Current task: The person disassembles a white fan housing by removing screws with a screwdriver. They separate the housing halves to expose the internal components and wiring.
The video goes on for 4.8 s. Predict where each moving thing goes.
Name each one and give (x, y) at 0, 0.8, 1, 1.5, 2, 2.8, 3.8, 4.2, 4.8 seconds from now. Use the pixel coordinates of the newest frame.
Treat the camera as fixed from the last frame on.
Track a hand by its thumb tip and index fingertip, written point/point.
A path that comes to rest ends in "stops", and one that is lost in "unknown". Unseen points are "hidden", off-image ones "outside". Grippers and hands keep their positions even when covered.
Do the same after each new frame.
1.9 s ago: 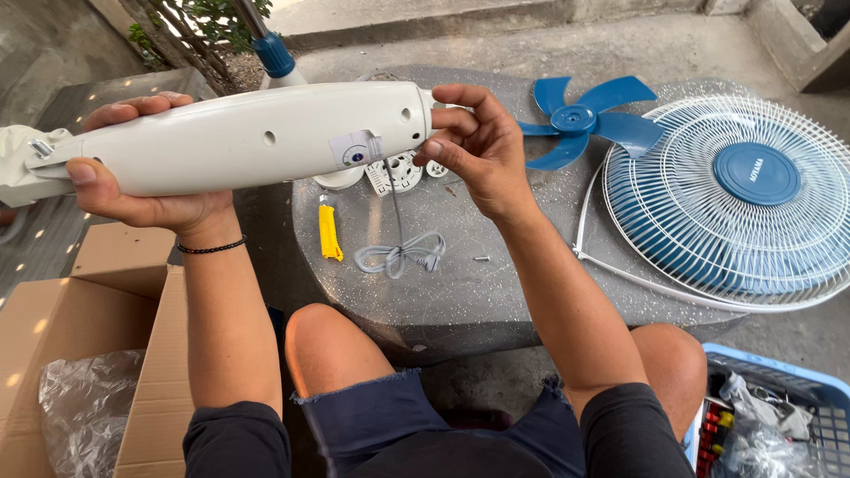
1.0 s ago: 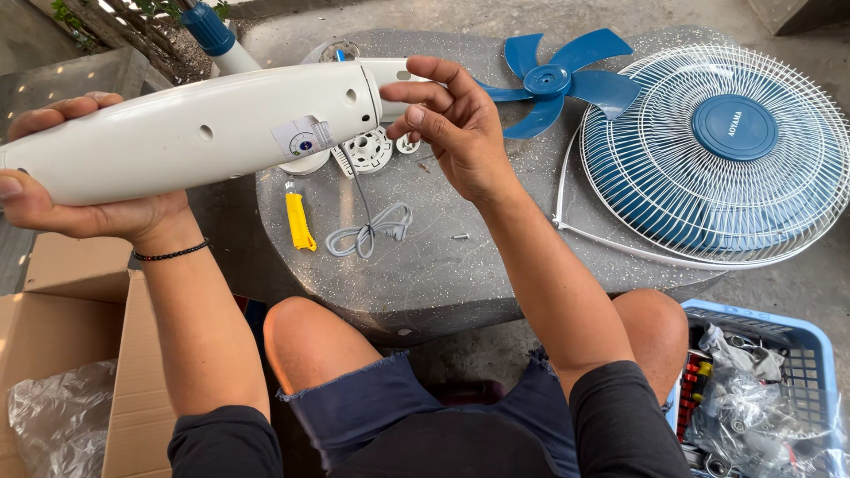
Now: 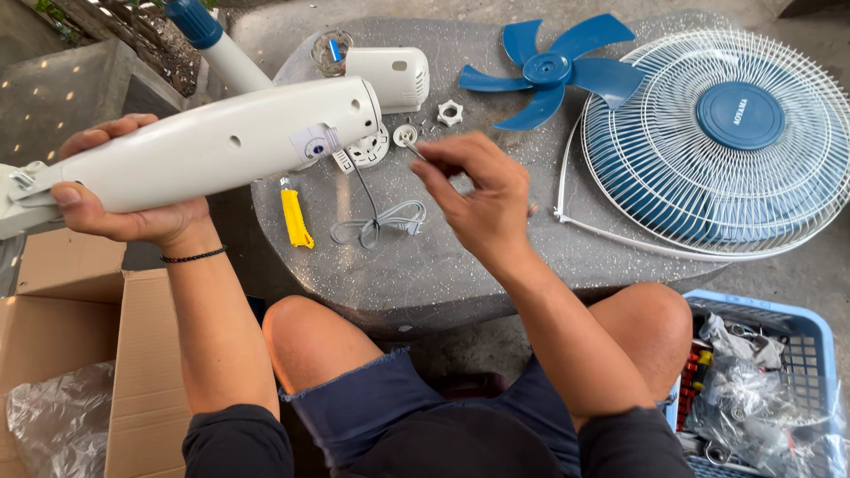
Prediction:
small silver screw: (416, 151) (369, 133) (367, 132) (366, 131) (369, 131) (363, 123) (368, 130) (368, 131) (364, 136)
left hand: (56, 193)/(97, 136) (43, 205)/(87, 139) (46, 210)/(91, 141) (46, 213)/(88, 143) (42, 216)/(82, 143) (44, 214)/(84, 138) (46, 218)/(88, 147) (47, 220)/(88, 148) (46, 213)/(88, 146)
right hand: (422, 170)/(427, 152) (371, 147)/(376, 128) (369, 147)/(375, 130) (364, 145)/(379, 131) (363, 145)/(385, 133) (364, 139)/(374, 121) (365, 146)/(372, 128) (351, 157)/(384, 117) (361, 150)/(379, 121)

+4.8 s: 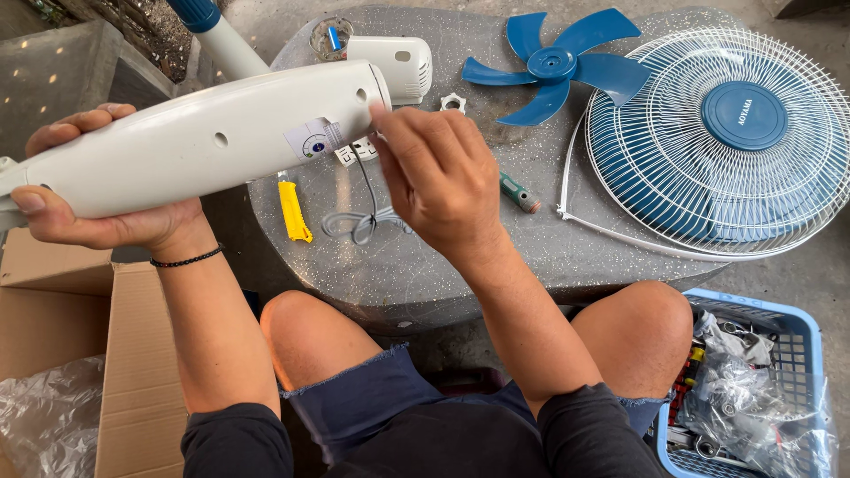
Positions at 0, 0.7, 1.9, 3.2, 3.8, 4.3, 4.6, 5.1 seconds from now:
white fan housing with motor and cord: (186, 139) (184, 143) (222, 163) (108, 283) (217, 230) (296, 228) (391, 235) (453, 215)
small silver screw: (378, 127) (374, 134) hidden (165, 360) (365, 210) (425, 261) (506, 250) (558, 246)
green-handled screwdriver: (507, 185) (507, 185) (507, 185) (507, 185) (507, 185) (500, 189) (513, 184) (601, 161)
left hand: (26, 202)/(70, 129) (29, 219)/(66, 139) (72, 214)/(123, 149) (83, 260)/(110, 230) (131, 251)/(169, 215) (249, 205)/(266, 193) (347, 219)/(357, 207) (421, 196)/(429, 189)
right hand: (368, 141)/(388, 111) (363, 149)/(387, 123) (369, 159)/(401, 147) (185, 386)/(172, 325) (401, 219)/(407, 182) (505, 225)/(516, 190) (523, 201)/(531, 183) (620, 183)/(615, 175)

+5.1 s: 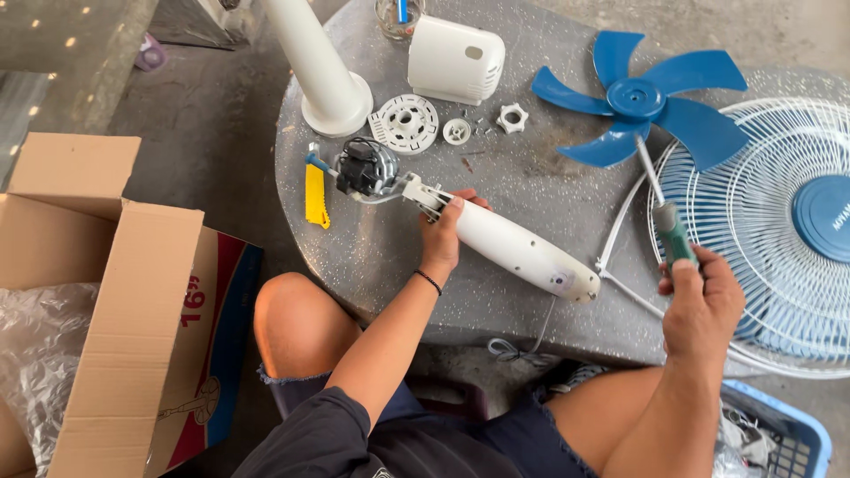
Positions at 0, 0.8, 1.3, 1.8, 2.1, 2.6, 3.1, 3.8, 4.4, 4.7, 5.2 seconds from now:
white fan housing with motor and cord: (489, 235) (495, 229) (509, 239) (509, 239) (509, 239) (509, 239) (509, 239) (509, 239) (509, 239) (504, 238) (502, 212)
small silver screw: (588, 295) (604, 271) (610, 276) (616, 281) (616, 281) (616, 281) (616, 281) (616, 281) (616, 281) (612, 281) (604, 252)
green-handled screwdriver: (669, 226) (632, 231) (494, 295) (468, 355) (473, 350) (474, 350) (478, 358) (512, 346) (647, 251) (670, 253) (647, 303)
left hand: (460, 203)/(471, 196) (452, 219)/(465, 237) (431, 247)/(463, 230) (407, 236)/(425, 232) (392, 340)/(401, 319) (423, 363)/(435, 343) (436, 371)/(446, 351) (463, 353)/(463, 342) (470, 280)/(493, 207) (517, 277)/(537, 218) (520, 249)/(538, 191)
right hand: (684, 260)/(680, 248) (646, 263)/(642, 248) (525, 299)/(504, 318) (483, 378)/(464, 369) (491, 383)/(482, 341) (487, 373)/(476, 335) (489, 376)/(477, 350) (519, 366)/(510, 339) (650, 278)/(655, 256) (675, 279)/(672, 262) (650, 323)/(667, 302)

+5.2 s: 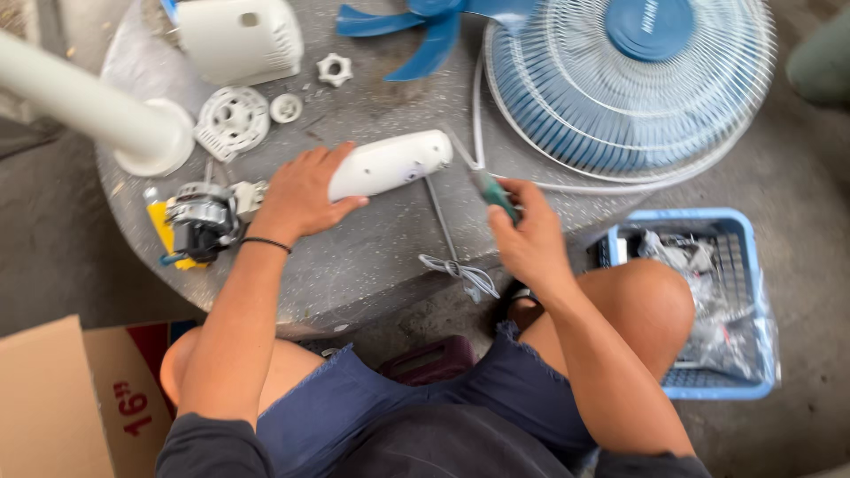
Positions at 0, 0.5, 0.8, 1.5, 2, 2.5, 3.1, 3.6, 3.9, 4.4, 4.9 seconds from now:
white fan housing with motor and cord: (332, 179) (320, 173) (316, 171) (306, 164) (304, 168) (306, 163) stops
small silver screw: (447, 164) (428, 143) (425, 141) (409, 130) (410, 124) (406, 123) stops
green-handled screwdriver: (489, 189) (486, 187) (426, 251) (461, 191) (442, 179) (426, 206) (447, 178) (444, 174) (435, 169) (444, 161) (433, 159)
left hand: (365, 204)/(350, 143) (362, 190)/(363, 124) (365, 189)/(356, 128) (358, 178)/(338, 120) (373, 169)/(356, 98) (375, 164)/(363, 113) (389, 157)/(367, 119) (388, 157)/(367, 117) (386, 154)/(367, 116) (385, 157)/(380, 96) (384, 155)/(379, 99)
right hand: (494, 206)/(501, 179) (474, 217)/(481, 200) (437, 272)/(450, 254) (485, 190)/(493, 175) (448, 201)/(438, 204) (431, 226)/(437, 219) (449, 195)/(459, 189) (448, 189)/(454, 178) (450, 176)/(438, 191) (451, 185)/(459, 151) (427, 187)/(440, 161)

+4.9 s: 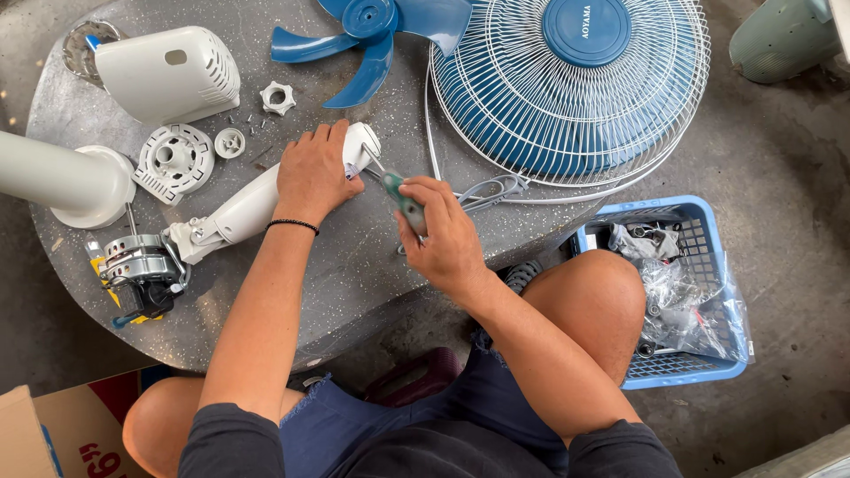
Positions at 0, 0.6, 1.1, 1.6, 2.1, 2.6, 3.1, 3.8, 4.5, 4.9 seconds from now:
green-handled screwdriver: (396, 187) (399, 181) (397, 179) (402, 180) (390, 184) (391, 180) (395, 182) (393, 178) (399, 184) (379, 183)
right hand: (393, 216)/(403, 189) (394, 204)/(418, 184) (389, 198)/(417, 182) (407, 196)/(420, 201) (384, 206)/(408, 185) (388, 210)/(403, 178) (388, 203)/(410, 191) (404, 217)/(395, 183) (391, 207)/(424, 189) (391, 214)/(384, 193)

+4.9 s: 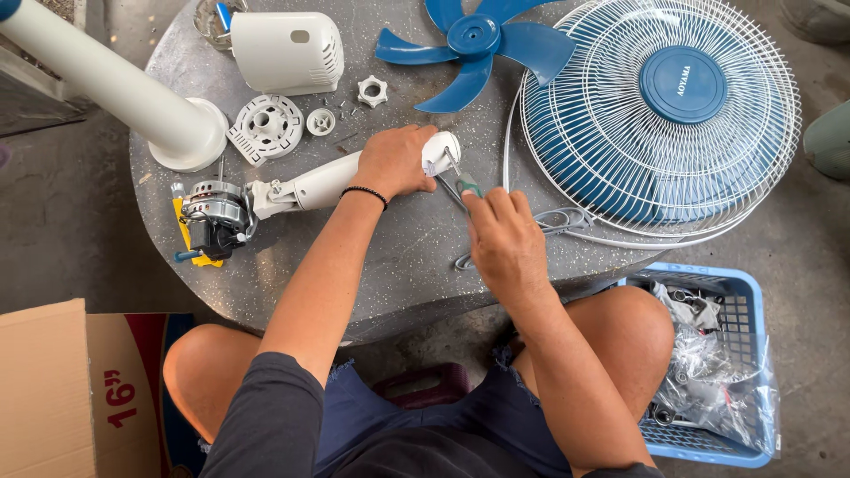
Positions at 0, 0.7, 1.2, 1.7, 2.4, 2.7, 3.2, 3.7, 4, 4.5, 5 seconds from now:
right hand: (469, 216)/(470, 194) (450, 214)/(487, 189) (454, 209)/(484, 193) (450, 222)/(472, 191) (453, 218)/(488, 182) (461, 210)/(477, 192) (465, 215)/(476, 192) (459, 210)/(476, 192) (470, 202)/(493, 183) (472, 216)/(496, 188) (469, 210)/(517, 177)

